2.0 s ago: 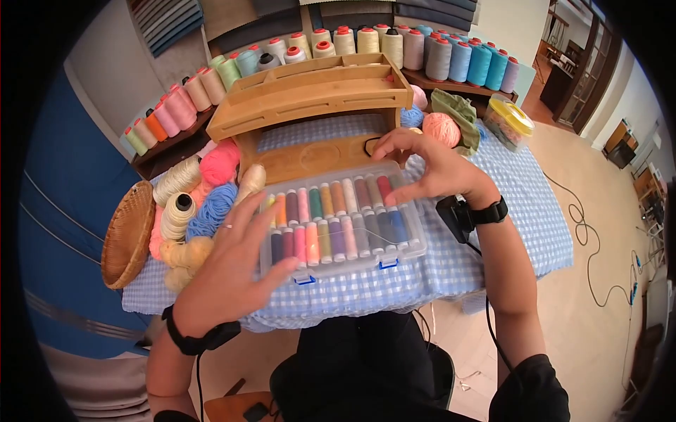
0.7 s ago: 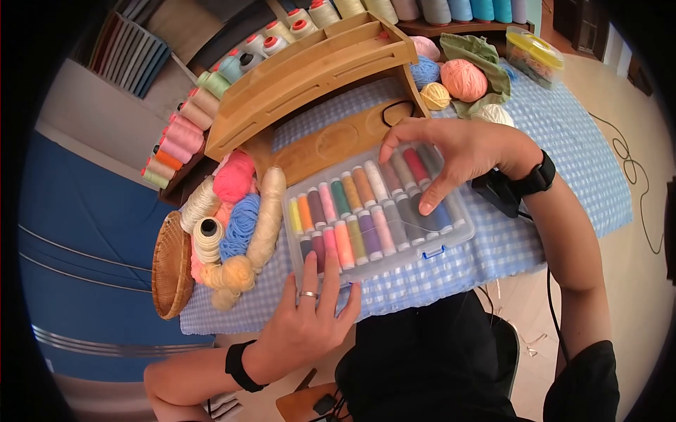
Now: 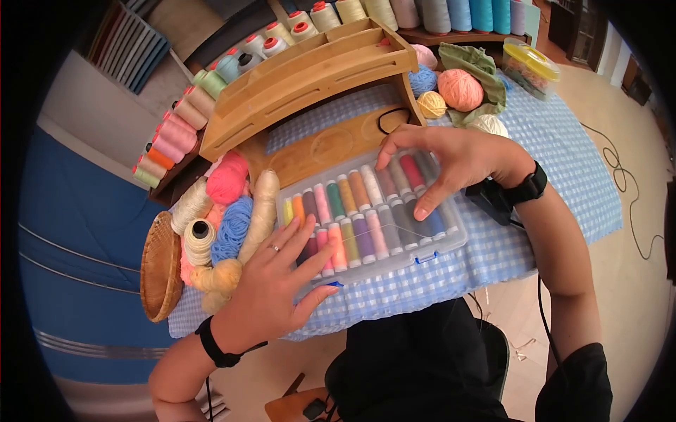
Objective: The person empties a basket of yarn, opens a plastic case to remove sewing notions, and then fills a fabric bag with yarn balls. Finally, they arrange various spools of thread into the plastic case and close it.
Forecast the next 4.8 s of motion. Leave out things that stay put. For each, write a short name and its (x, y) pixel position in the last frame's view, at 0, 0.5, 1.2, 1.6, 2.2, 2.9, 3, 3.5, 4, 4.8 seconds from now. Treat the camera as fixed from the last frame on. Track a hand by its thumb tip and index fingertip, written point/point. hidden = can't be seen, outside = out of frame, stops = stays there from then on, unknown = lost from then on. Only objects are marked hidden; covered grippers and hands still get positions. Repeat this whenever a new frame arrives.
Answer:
clear plastic case of thread spools: (367, 212) (367, 212) (367, 212) (364, 212) (334, 204) (288, 52) (295, 49) (298, 56) (302, 47) (303, 46)
white yarn ball: (487, 129) (487, 129) (487, 129) (487, 129) (487, 129) (487, 129) (487, 129) (487, 129) (487, 129) (488, 145)
left hand: (327, 291)/(332, 245) (427, 283)/(439, 260) (425, 263)/(431, 217) (344, 254)/(299, 192) (244, 253)/(252, 229) (203, 59)/(223, 59) (215, 54)/(236, 58) (231, 61)/(248, 71) (262, 80)/(239, 57) (277, 110)/(254, 62)
right hand: (419, 217)/(386, 165) (417, 214)/(387, 164) (400, 161)/(393, 164) (410, 155)/(431, 148) (401, 129)/(434, 143) (409, 98)/(421, 131) (403, 110)/(418, 138) (388, 136)/(410, 159) (388, 152)/(408, 161) (473, 120)/(492, 109)

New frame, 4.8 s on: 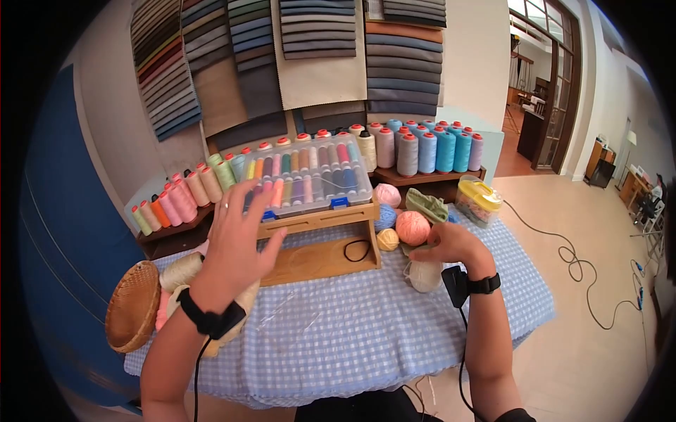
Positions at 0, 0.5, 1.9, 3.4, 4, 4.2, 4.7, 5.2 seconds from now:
white yarn ball: (425, 272) (415, 256) (292, 272) (293, 273) (283, 268) (296, 273) (315, 296) (323, 314)
left hand: (281, 235)/(275, 196) (356, 334)/(357, 308) (278, 262)/(305, 259) (275, 260)/(304, 257) (270, 253)/(289, 253) (299, 263)/(305, 260) (332, 304)/(338, 283) (335, 340)/(346, 290)
right hand: (414, 255)/(433, 244) (405, 267)/(401, 249) (377, 256)/(370, 259) (339, 288)/(347, 295) (342, 297)/(353, 303) (336, 313)/(348, 317) (344, 300)/(343, 301) (342, 300)/(343, 296)

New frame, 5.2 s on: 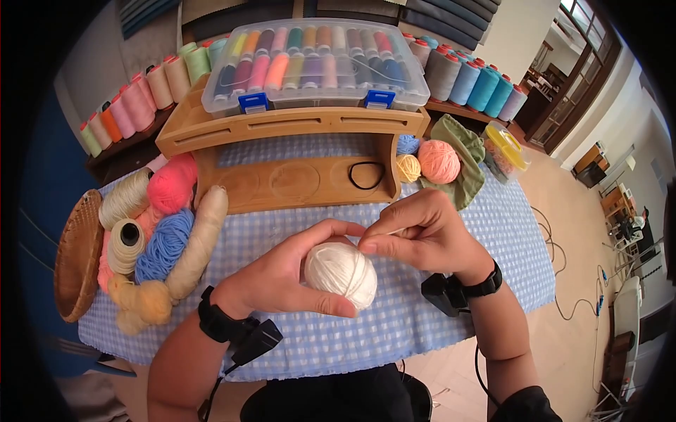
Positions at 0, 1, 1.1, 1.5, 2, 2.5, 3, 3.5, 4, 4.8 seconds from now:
white yarn ball: (340, 276) (327, 225) (325, 223) (317, 215) (315, 220) (338, 260) (344, 257) (326, 217) (314, 203) (321, 221)
left hand: (353, 316)/(363, 234) (320, 255)/(329, 193) (311, 243)/(326, 193) (303, 209)/(321, 193) (337, 222)/(328, 199) (346, 270)/(358, 237) (339, 279)/(355, 210) (303, 208)/(331, 193) (270, 176)/(320, 178) (330, 212)/(328, 195)
right hand: (367, 253)/(365, 246) (348, 230)/(339, 235) (340, 235)/(333, 238) (330, 262)/(334, 260) (354, 264)/(354, 262) (377, 217)/(375, 217) (357, 216)/(358, 221) (348, 231)/(345, 232) (339, 254)/(342, 254) (346, 260)/(346, 258)

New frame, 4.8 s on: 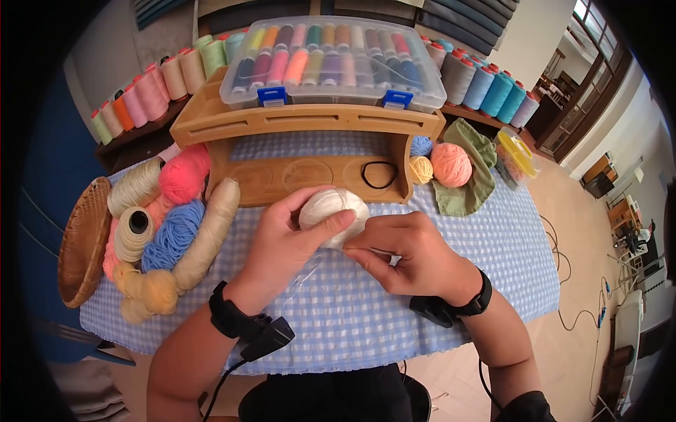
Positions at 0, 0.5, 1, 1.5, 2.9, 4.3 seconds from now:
white yarn ball: (334, 218) (342, 240) (348, 265) (334, 216) (328, 202) (348, 244)
left hand: (344, 209)/(341, 193) (348, 224)/(358, 221) (358, 258)/(366, 243) (315, 193)/(343, 192) (311, 184)/(329, 180) (349, 250)/(360, 218)
right hand: (357, 258)/(358, 256) (360, 255)/(363, 246) (367, 236)/(373, 230) (370, 229)/(382, 225) (362, 257)/(365, 254) (373, 230)/(380, 221)

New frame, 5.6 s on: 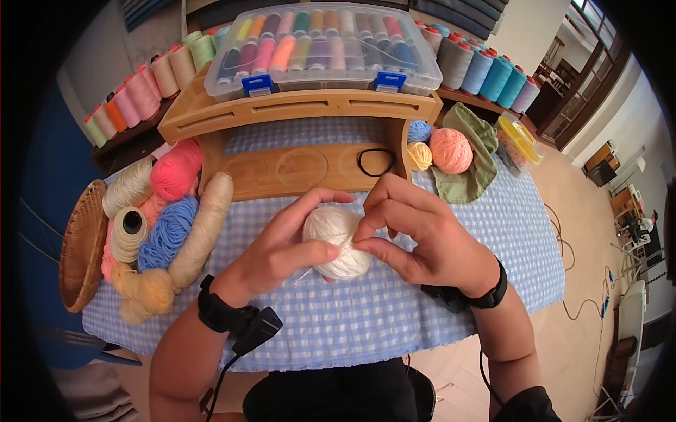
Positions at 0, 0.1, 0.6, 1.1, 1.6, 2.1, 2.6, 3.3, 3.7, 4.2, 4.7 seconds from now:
white yarn ball: (338, 243) (339, 245) (340, 247) (339, 250) (339, 247) (341, 248) (336, 254) (331, 263) (329, 270) (328, 277) (331, 276)
left hand: (334, 250)/(350, 199) (335, 250)/(353, 200) (328, 249)/(355, 198) (321, 245)/(358, 206) (323, 237)/(356, 202) (336, 237)/(360, 210) (337, 238)/(356, 227) (332, 243)/(356, 234) (333, 251)/(359, 239) (331, 262)/(363, 246) (326, 269)/(361, 246)
right hand: (366, 248)/(371, 237) (365, 249)/(370, 237) (371, 251)/(375, 242) (362, 248)/(374, 237) (369, 240)/(373, 225) (372, 241)/(372, 232) (368, 249)/(368, 241) (358, 251)/(366, 241) (354, 258)/(365, 250) (355, 269)/(360, 260) (357, 264)/(363, 257)

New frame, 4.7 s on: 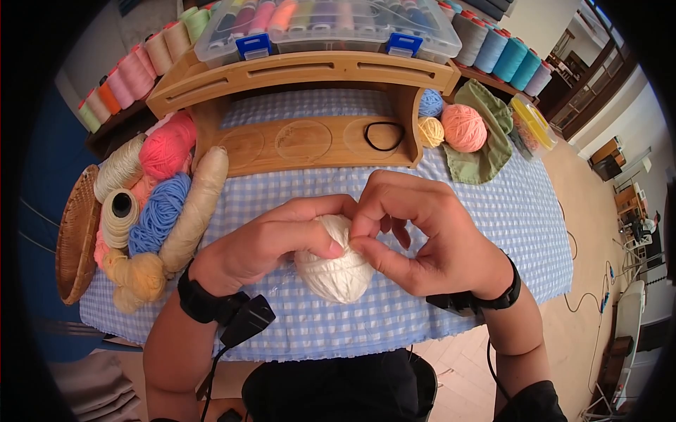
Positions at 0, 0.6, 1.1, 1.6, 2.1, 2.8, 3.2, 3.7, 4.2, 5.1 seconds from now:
white yarn ball: (335, 260) (333, 257) (333, 238) (330, 231) (332, 230) (330, 224) (327, 222) (330, 209) (348, 194) (392, 161)
left hand: (329, 252)/(368, 226) (332, 240)/(363, 224) (335, 217)/(359, 210) (330, 209)/(354, 200) (331, 208)/(355, 200) (327, 194)/(351, 196) (328, 187)/(353, 195) (325, 191)/(346, 180) (352, 208)/(344, 155) (325, 204)/(326, 175)
right hand: (365, 246)/(372, 238) (359, 256)/(361, 249) (364, 238)/(370, 226) (369, 238)/(373, 226) (370, 232)/(371, 207) (372, 214)/(381, 202) (383, 199)/(384, 178) (373, 213)/(379, 174) (367, 234)/(360, 159) (385, 201)/(397, 136)

